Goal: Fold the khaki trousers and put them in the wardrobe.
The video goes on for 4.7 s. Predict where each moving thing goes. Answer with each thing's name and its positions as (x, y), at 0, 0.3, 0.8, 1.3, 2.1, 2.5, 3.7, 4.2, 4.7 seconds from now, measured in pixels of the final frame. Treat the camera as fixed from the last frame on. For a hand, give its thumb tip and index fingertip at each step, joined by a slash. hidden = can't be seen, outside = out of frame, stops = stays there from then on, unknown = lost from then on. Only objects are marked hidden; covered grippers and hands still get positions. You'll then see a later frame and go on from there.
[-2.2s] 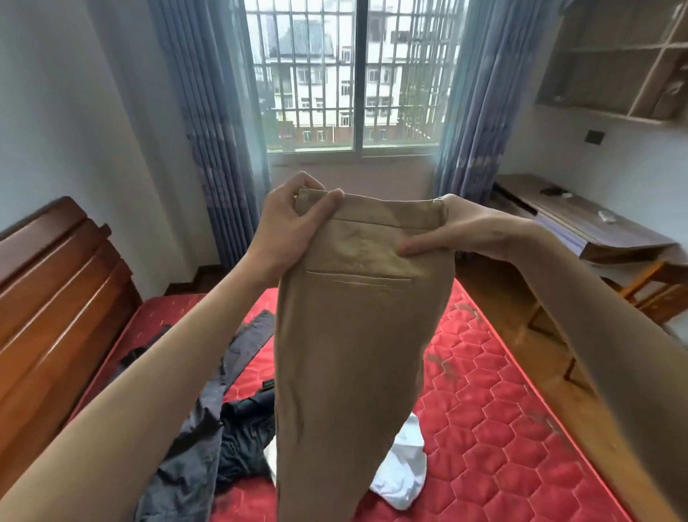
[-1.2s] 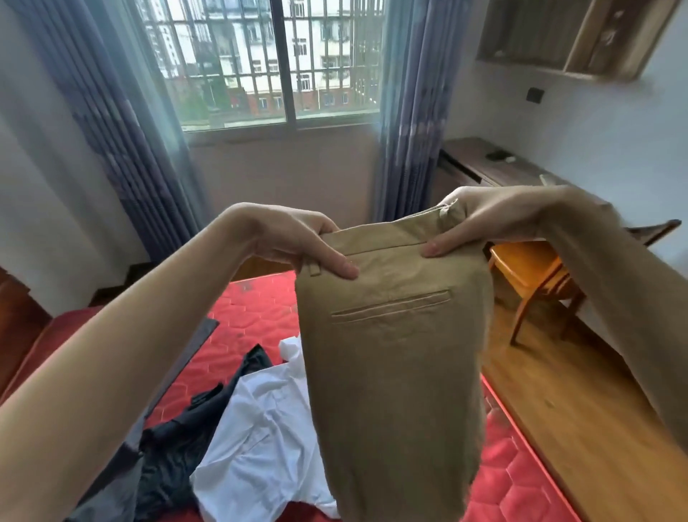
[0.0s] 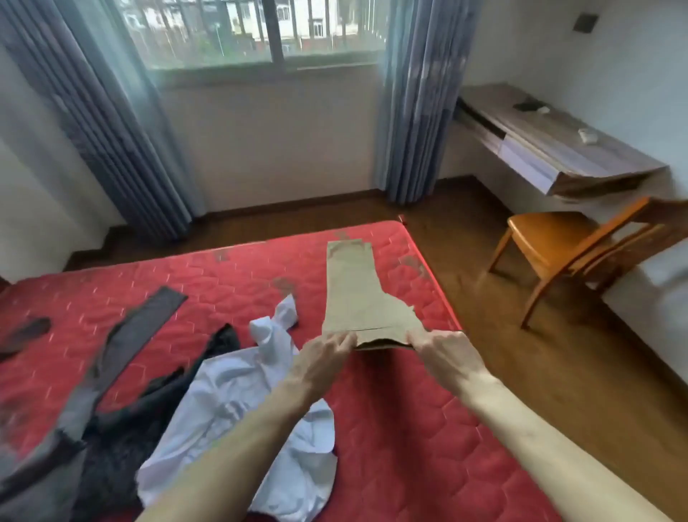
khaki trousers: (360, 299) (365, 389) (371, 415) (373, 421) (373, 421) (374, 433) (384, 427) stops
left hand: (332, 349)/(350, 339) (348, 520)/(351, 504) outside (376, 476)/(365, 445) outside/(363, 507) outside/(367, 507) (366, 513)/outside (370, 493)/(360, 517) outside/(381, 482)
right hand: (435, 355)/(421, 348) (421, 495)/(410, 492) outside (394, 459)/(409, 437) outside/(414, 520) outside/(404, 513) (425, 498)/(433, 514) (430, 497)/(443, 482) (404, 515)/(406, 477)

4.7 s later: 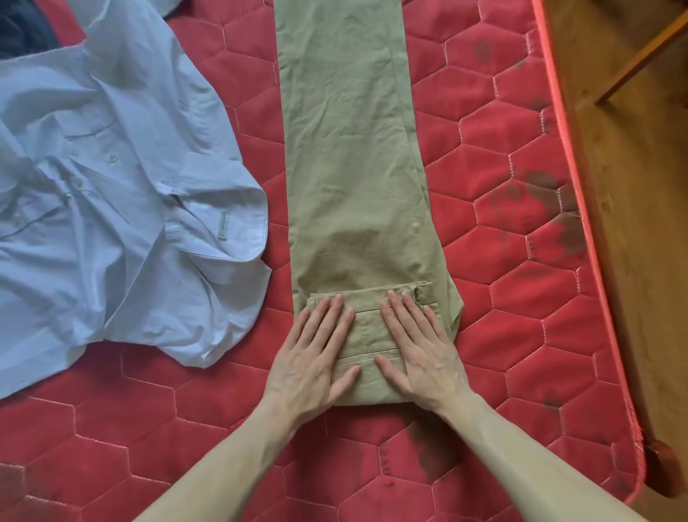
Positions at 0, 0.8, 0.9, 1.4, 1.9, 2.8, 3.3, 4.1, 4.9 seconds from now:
khaki trousers: (360, 221) (360, 229) (360, 227) (360, 215) (353, 209) (353, 191) (353, 191) (366, 233) (362, 216)
left hand: (357, 363)/(347, 308) (315, 359)/(336, 302) (321, 365)/(338, 299) (314, 326)/(329, 309) (292, 265)/(297, 272) (352, 291)/(329, 229) (321, 298)/(337, 248) (301, 338)/(314, 283) (297, 238)/(292, 253)
right hand: (378, 351)/(389, 302) (432, 328)/(403, 297) (431, 323)/(403, 294) (442, 318)/(433, 307) (446, 246)/(436, 267) (382, 262)/(398, 218) (401, 312)/(403, 246) (459, 327)/(474, 296) (446, 226)/(440, 250)

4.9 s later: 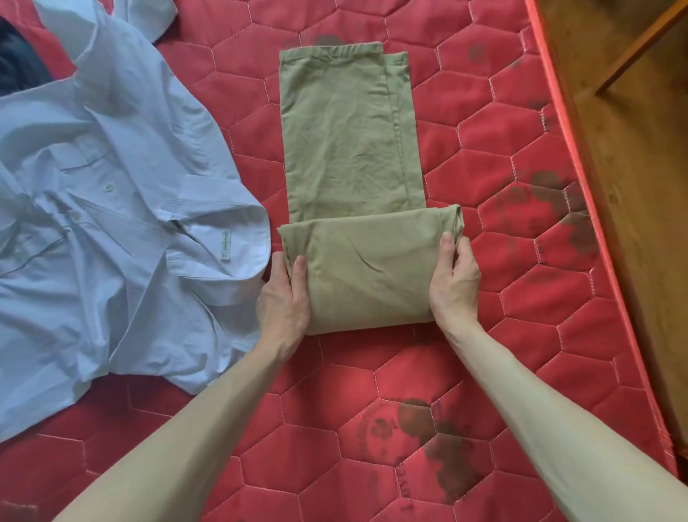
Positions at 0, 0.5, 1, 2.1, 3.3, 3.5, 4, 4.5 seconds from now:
khaki trousers: (363, 231) (361, 225) (361, 225) (361, 249) (347, 231) (354, 239) (366, 247) (361, 245)
left hand: (298, 258)/(294, 274) (334, 281)/(314, 243) (313, 335)/(331, 261) (314, 286)/(309, 274) (294, 260)/(277, 265) (298, 260)/(273, 262) (303, 261)/(285, 271) (330, 313)/(308, 247)
right hand: (451, 237)/(446, 262) (397, 274)/(423, 230) (398, 321)/(411, 240) (437, 285)/(440, 276) (415, 217)/(426, 230) (426, 231)/(433, 247) (442, 253)/(453, 242) (374, 278)/(401, 227)

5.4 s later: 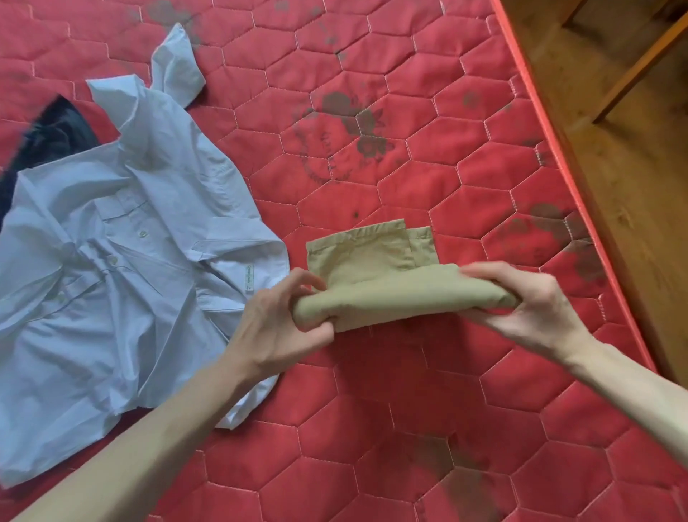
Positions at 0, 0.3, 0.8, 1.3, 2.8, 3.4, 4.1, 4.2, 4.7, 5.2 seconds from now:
khaki trousers: (389, 285) (388, 268) (382, 260) (380, 262) (313, 333) hidden hidden hidden hidden hidden
left hand: (328, 325)/(326, 293) (321, 270)/(311, 267) (349, 260)/(319, 226) (360, 268)/(294, 261) (124, 425)/(211, 344) unknown
right hand: (456, 306)/(462, 267) (438, 248)/(459, 231) (426, 239)/(460, 206) (414, 250)/(453, 222) (458, 316)/(493, 253) unknown

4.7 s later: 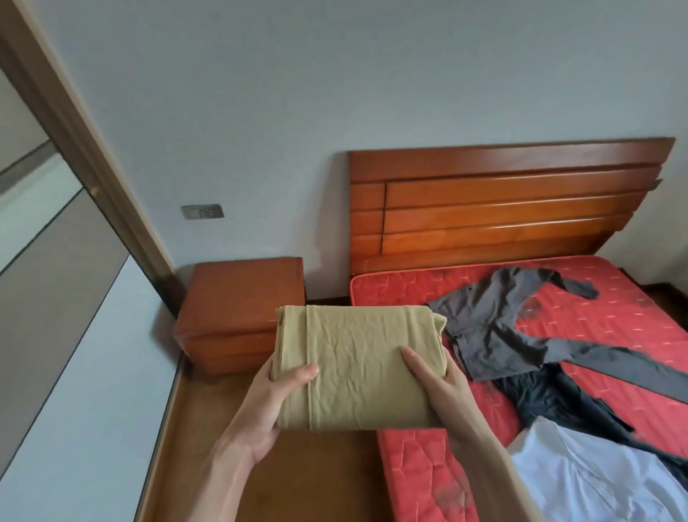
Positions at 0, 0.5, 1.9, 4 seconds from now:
khaki trousers: (360, 367) (268, 273) (151, 164) (115, 157)
brown and white sliding wardrobe door: (70, 323) (70, 323) (70, 323) outside
left hand: (320, 369)/(316, 348) (234, 282)/(234, 283) (114, 156)/(120, 170) (45, 195)/(47, 203)
right hand: (404, 351)/(411, 334) (294, 250)/(305, 238) (169, 154)/(178, 159) (130, 149)/(140, 150)

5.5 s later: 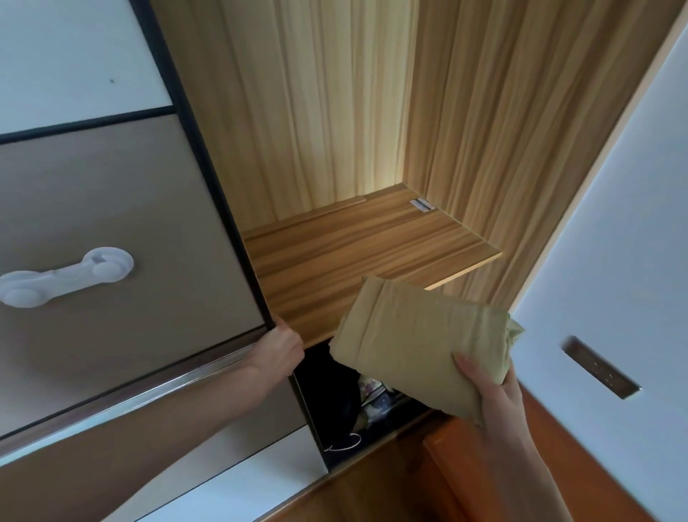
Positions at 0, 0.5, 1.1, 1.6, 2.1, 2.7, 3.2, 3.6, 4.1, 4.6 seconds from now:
khaki trousers: (425, 344) (388, 349) (342, 355) (366, 326) (364, 297) (357, 280) (352, 281) (353, 275) stops
brown and white sliding wardrobe door: hidden hidden (10, 348) (171, 424) (171, 424) (171, 424) (171, 424) (171, 424) (171, 424) hidden

